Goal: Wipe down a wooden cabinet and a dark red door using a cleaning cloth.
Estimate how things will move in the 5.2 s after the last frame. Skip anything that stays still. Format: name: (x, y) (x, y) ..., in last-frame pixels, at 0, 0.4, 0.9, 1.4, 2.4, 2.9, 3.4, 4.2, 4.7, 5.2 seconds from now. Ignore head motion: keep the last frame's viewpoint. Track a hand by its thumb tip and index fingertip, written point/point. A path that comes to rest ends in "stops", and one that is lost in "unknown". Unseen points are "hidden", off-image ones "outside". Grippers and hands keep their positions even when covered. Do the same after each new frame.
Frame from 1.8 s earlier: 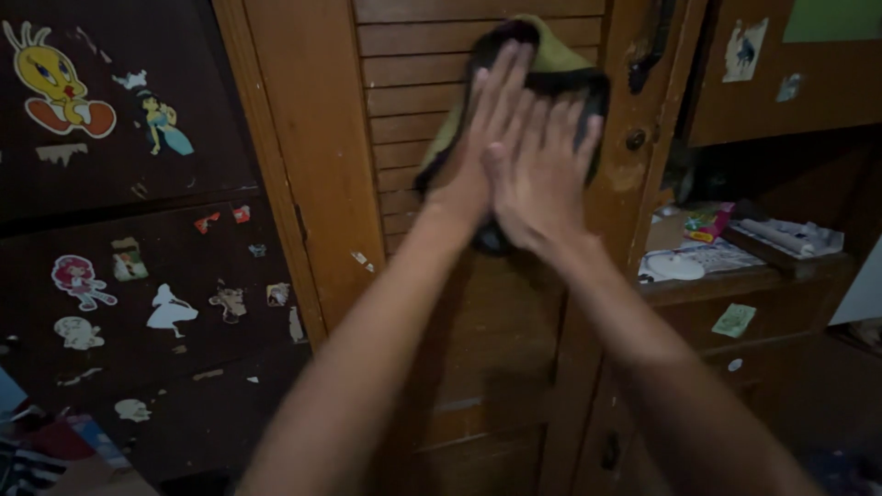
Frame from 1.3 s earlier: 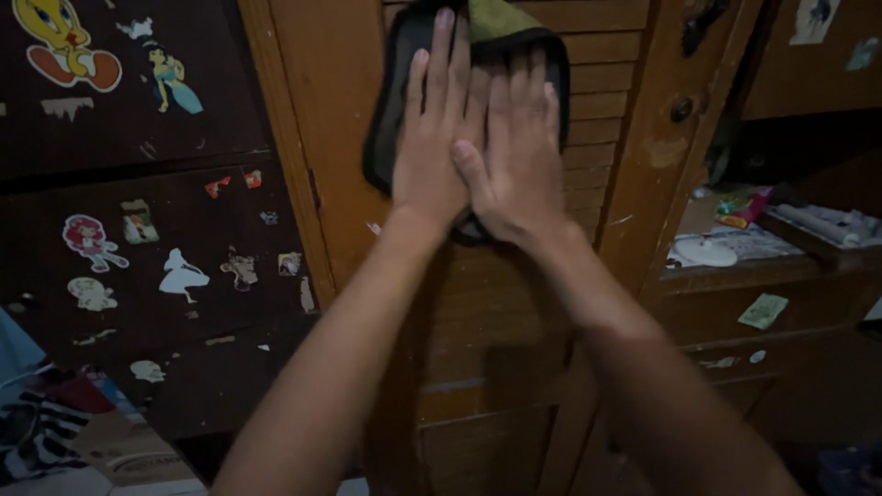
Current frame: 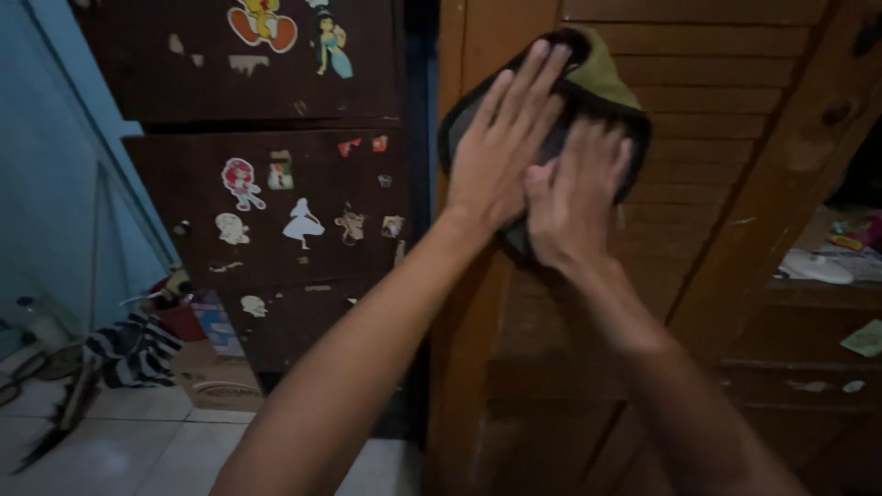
grey and yellow-green cleaning cloth: (551, 131) (503, 114) (490, 59) (487, 218) (477, 263) (482, 357) (597, 370) (733, 181) outside outside
left hand: (536, 135)/(550, 83) (468, 124)/(452, 77) (489, 76)/(467, 15) (471, 233)/(459, 210) (471, 262)/(462, 233) (473, 372)/(467, 342) (598, 383)/(618, 352) (706, 192)/(742, 143) outside outside
right hand: (535, 163)/(588, 115) (448, 158)/(485, 96) (458, 88)/(493, 36) (452, 254)/(476, 206) (449, 292)/(468, 253) (461, 390)/(479, 363) (597, 398)/(613, 376) (724, 216)/(751, 178) outside outside

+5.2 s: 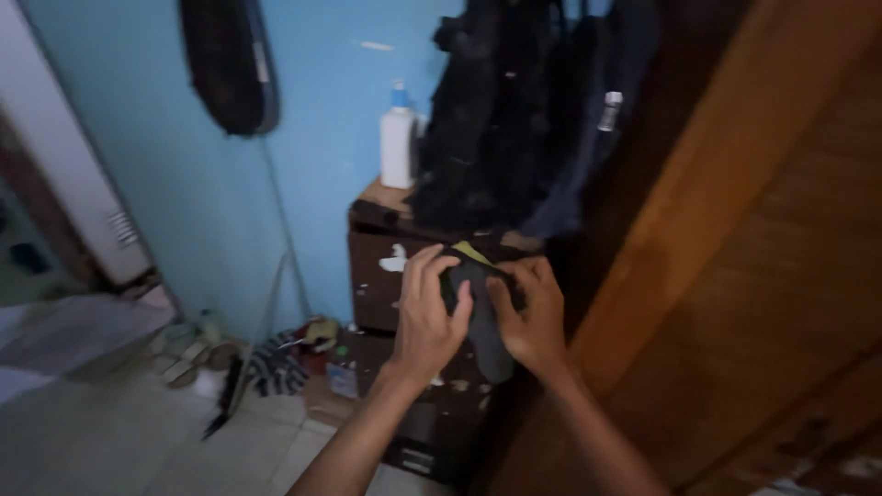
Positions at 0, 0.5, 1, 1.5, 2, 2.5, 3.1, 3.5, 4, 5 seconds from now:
grey and yellow-green cleaning cloth: (478, 303) (323, 298) (262, 233) (57, 262) outside outside outside outside outside outside
small black spray bottle: (375, 215) (375, 215) (251, 212) (120, 209) outside outside outside outside outside (8, 48)
left hand: (468, 284)/(457, 261) (316, 249)/(282, 219) (265, 205)/(255, 179) (41, 217)/(15, 194) outside outside outside outside outside outside
right hand: (494, 279)/(499, 266) (335, 244)/(338, 242) (353, 220)/(356, 204) (120, 195)/(106, 198) outside outside outside outside outside outside/(1, 48)

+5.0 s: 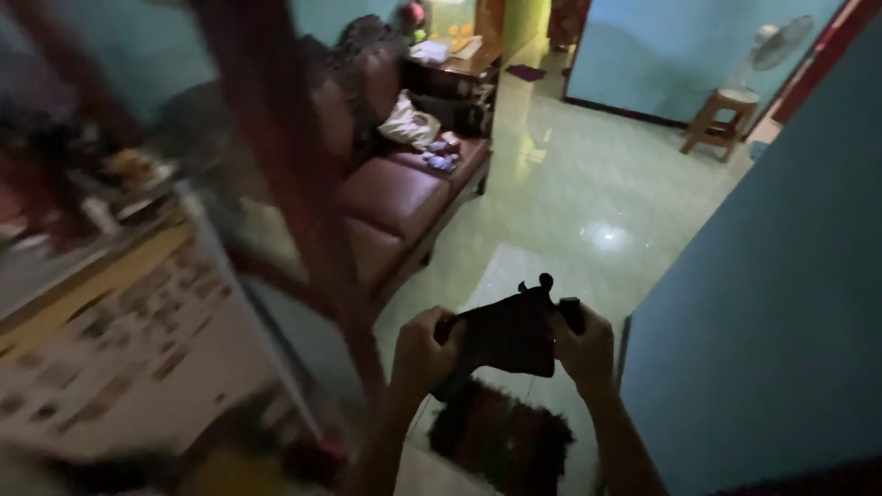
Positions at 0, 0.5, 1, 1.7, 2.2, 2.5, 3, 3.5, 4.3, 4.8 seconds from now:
grey and yellow-green cleaning cloth: (502, 338) (558, 204) (612, 137) (708, 89) (785, 76) (829, 75) outside outside outside outside
small black spray bottle: (572, 317) (608, 203) (656, 141) (727, 97) (814, 77) (865, 77) outside outside outside outside
left hand: (466, 323)/(453, 320) (534, 187)/(526, 195) (599, 113)/(593, 121) (708, 76)/(704, 76) (797, 64)/(793, 59) (854, 59)/(854, 54) outside outside outside outside
right hand: (554, 311)/(553, 319) (597, 193)/(602, 198) (645, 134)/(647, 141) (730, 90)/(727, 95) (811, 73)/(809, 77) (860, 74)/(858, 78) outside outside outside outside

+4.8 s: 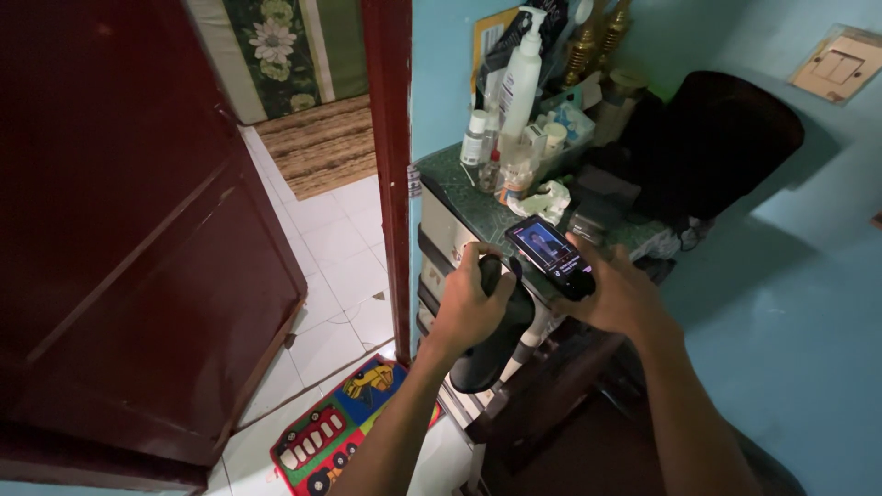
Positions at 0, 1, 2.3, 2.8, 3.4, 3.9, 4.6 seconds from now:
grey and yellow-green cleaning cloth: (493, 331) (480, 326) outside outside (79, 273) (36, 220) outside
small black spray bottle: (579, 282) (544, 248) (25, 485) (88, 290) (155, 172) (127, 106) outside
left hand: (510, 274)/(494, 253) (480, 267)/(459, 246) outside outside (32, 241)/(25, 241) (3, 189)/outside outside
right hand: (553, 311)/(575, 235) (526, 261)/(522, 231) outside/(1, 495) (86, 266)/(51, 265) (152, 161)/(136, 138) (109, 113)/(117, 79) outside

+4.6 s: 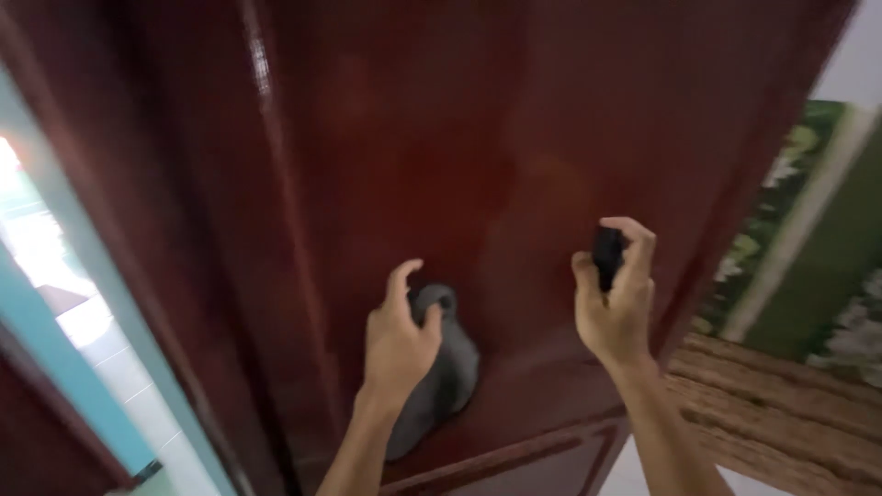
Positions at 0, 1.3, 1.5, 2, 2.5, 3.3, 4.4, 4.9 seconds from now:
grey and yellow-green cleaning cloth: (441, 369) (419, 315) (447, 303) (480, 304) (441, 282) (402, 288) outside hidden
small black spray bottle: (608, 259) (678, 57) (746, 57) (836, 16) outside outside outside outside
left hand: (429, 312)/(414, 273) (421, 235)/(404, 182) (457, 223)/(447, 187) (486, 211)/(475, 181) (439, 170)/(425, 115) (411, 174)/(397, 112) outside unknown
right hand: (581, 250)/(603, 224) (660, 57)/(695, 23) (721, 59)/(764, 27) (811, 23)/outside outside outside outside unknown

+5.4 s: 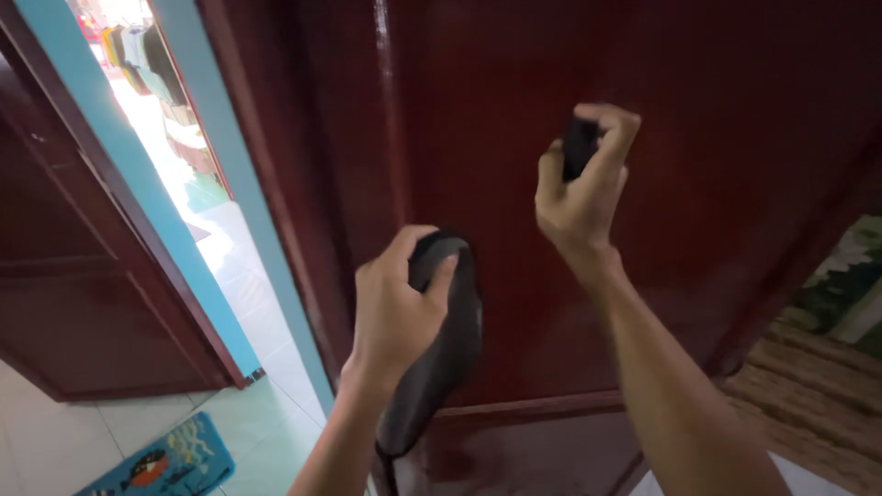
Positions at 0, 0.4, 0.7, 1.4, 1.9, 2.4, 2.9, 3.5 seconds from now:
grey and yellow-green cleaning cloth: (441, 342) (286, 178) (298, 159) (321, 323) (324, 368) (309, 309) (329, 212) (339, 163)
small black spray bottle: (579, 149) (397, 120) (402, 133) (450, 410) outside hidden hidden hidden
left hand: (450, 255)/(442, 237) (308, 150)/(312, 138) (318, 141)/(325, 130) (379, 296)/(403, 283) (382, 349)/(411, 331) (361, 273)/(384, 263) (333, 184)/(342, 178) (313, 153)/(310, 140)
right hand: (559, 143)/(582, 116) (394, 123)/(406, 95) (400, 139)/(410, 113) (440, 402)/(472, 395) outside (344, 299)/(398, 276) (364, 196)/(377, 191) (368, 165)/(378, 165)

